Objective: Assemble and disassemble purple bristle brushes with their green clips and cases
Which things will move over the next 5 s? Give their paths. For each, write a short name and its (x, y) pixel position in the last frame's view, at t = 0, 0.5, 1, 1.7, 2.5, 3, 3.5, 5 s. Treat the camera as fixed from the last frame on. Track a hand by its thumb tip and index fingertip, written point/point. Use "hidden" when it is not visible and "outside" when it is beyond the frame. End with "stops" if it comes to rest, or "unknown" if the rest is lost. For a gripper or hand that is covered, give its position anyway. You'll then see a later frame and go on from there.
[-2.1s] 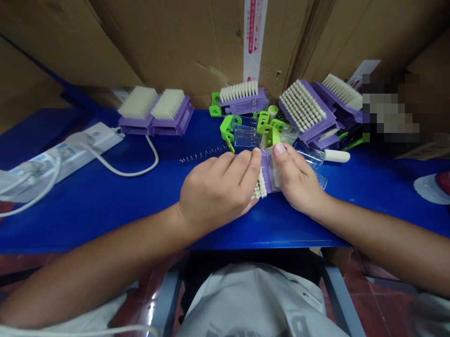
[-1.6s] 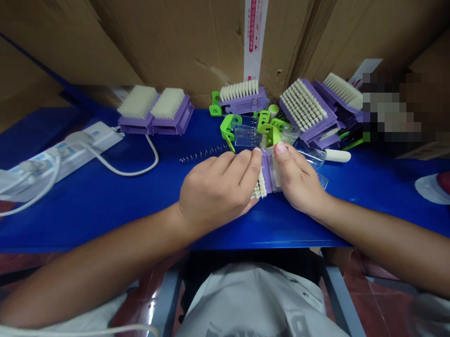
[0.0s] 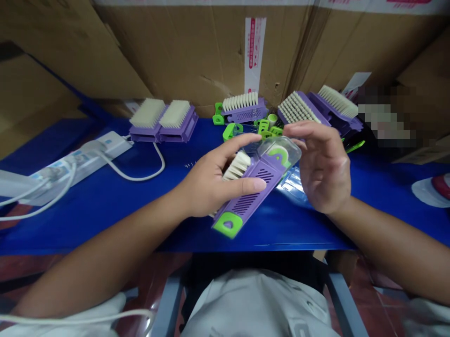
purple bristle brush with green clip: (247, 190) (256, 209) (259, 211) (260, 213) (259, 212) (259, 213) (258, 214) (234, 165)
clear plastic cover: (281, 150) (290, 167) (289, 170) (292, 170) (293, 168) (296, 167) (300, 165) (274, 125)
white ribbed roller with green ends: (278, 154) (288, 172) (289, 177) (291, 178) (290, 176) (291, 178) (291, 178) (243, 116)
left hand: (265, 184)/(259, 140) (280, 197)/(272, 173) (283, 215)/(277, 187) (286, 215)/(277, 183) (284, 213)/(278, 184) (284, 215)/(279, 185) (285, 215)/(280, 189) (239, 136)/(244, 145)

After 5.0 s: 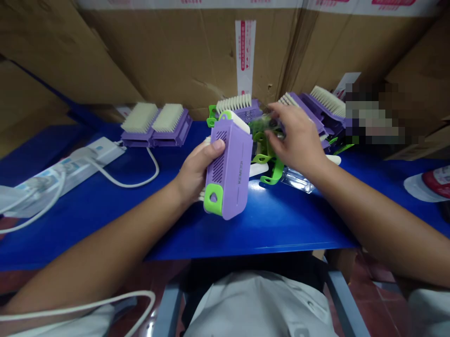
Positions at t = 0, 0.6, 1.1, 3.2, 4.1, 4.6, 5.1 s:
purple bristle brush with green clip: (228, 168) (232, 163) (239, 173) (254, 233) (259, 216) (253, 220) (253, 215)
clear plastic cover: (267, 126) (278, 144) (275, 146) stops
white ribbed roller with green ends: (235, 120) (240, 119) (259, 136) hidden (293, 212) (289, 220) (290, 216)
left hand: (231, 140)/(237, 149) (239, 153)/(236, 142) (248, 171)/(235, 139) (250, 283)/(288, 215) (288, 235)/(295, 194) (289, 245)/(287, 219) (291, 243)/(272, 215)
right hand: (268, 133)/(263, 110) (276, 151)/(272, 139) (270, 161)/(269, 135) unknown

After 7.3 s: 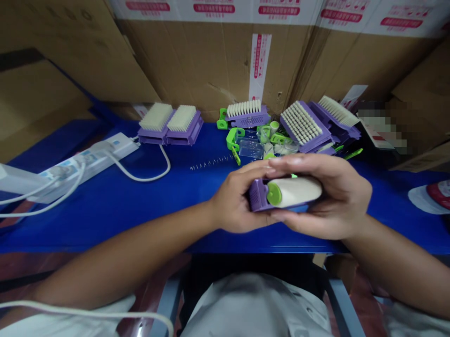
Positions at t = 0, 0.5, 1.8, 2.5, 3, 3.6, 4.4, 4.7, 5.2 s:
purple bristle brush with green clip: (260, 195) (262, 194) (261, 191) (272, 190) (272, 190) (273, 192) (274, 193) (275, 191) (274, 198)
white ribbed roller with green ends: hidden (286, 181) hidden hidden hidden (297, 126) (270, 138) (270, 145) (270, 145)
green slotted plate with spring: hidden hidden (263, 189) (274, 189) (272, 190) (273, 192) stops
left hand: (287, 227)/(288, 179) (279, 223)/(281, 179) (279, 220)/(281, 174) (279, 222)/(287, 179) (278, 222)/(288, 180) (277, 225)/(286, 181) (278, 226)/(288, 183) (275, 233)/(283, 157) (253, 238)/(284, 190)
right hand: (271, 223)/(284, 175) (270, 206)/(270, 178) (285, 207)/(277, 172) (323, 182)/(303, 154) (350, 136)/(321, 132) (300, 136)/(302, 121) (278, 147)/(272, 148) (280, 148)/(273, 148) (309, 218)/(293, 176)

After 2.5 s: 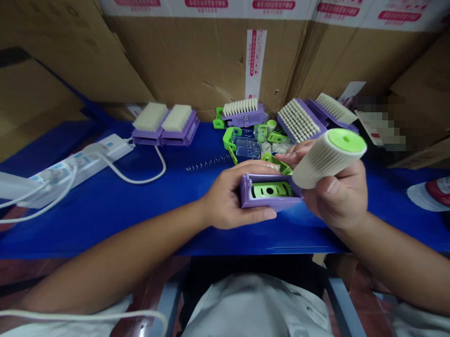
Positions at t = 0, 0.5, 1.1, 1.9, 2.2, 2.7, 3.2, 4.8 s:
white ribbed roller with green ends: hidden hidden (294, 125) (267, 137) (266, 145) (266, 145) (266, 145) hidden
green slotted plate with spring: (271, 190) (270, 191) (270, 194) (271, 194) (271, 194) (272, 196) (284, 183) hidden
left hand: (277, 224)/(284, 179) (275, 224)/(285, 181) (275, 227)/(284, 181) (276, 228)/(285, 184) (273, 235)/(280, 157) (251, 240)/(282, 190) (242, 233)/(275, 174) unknown
right hand: (321, 184)/(300, 154) (349, 134)/(319, 131) (298, 135)/(299, 119) (276, 146)/(270, 147) (277, 147)/(271, 148) (307, 221)/(290, 177) (282, 206)/(287, 190) (276, 150)/(254, 157)

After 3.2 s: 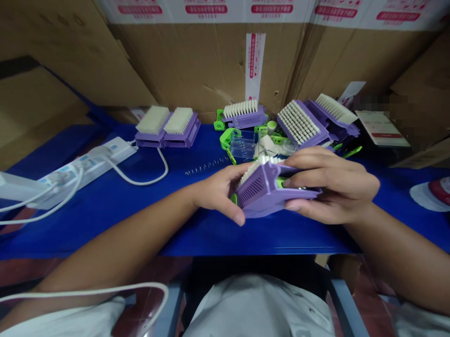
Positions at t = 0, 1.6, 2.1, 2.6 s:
purple bristle brush with green clip: (266, 190) hidden (231, 152) (223, 145)
right hand: (281, 206)/(286, 191) (276, 151)/(254, 158) (273, 155)/(253, 169) (266, 163)/(257, 172)

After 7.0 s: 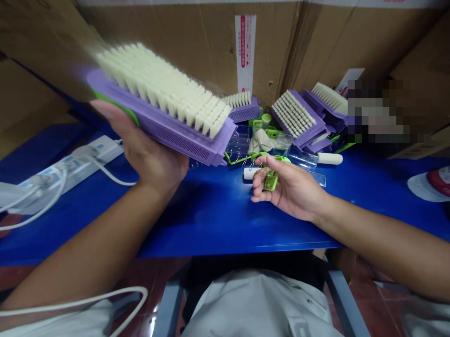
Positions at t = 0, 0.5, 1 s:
purple bristle brush with green clip: (165, 108) (142, 96) (178, 116)
green slotted plate with spring: (271, 179) (275, 175) (316, 117)
left hand: (89, 119)/(82, 90) (71, 102)/(100, 48) (135, 74)/(183, 79)
right hand: (260, 155)/(258, 164) (266, 151)/(261, 159) (290, 119)/(296, 116)

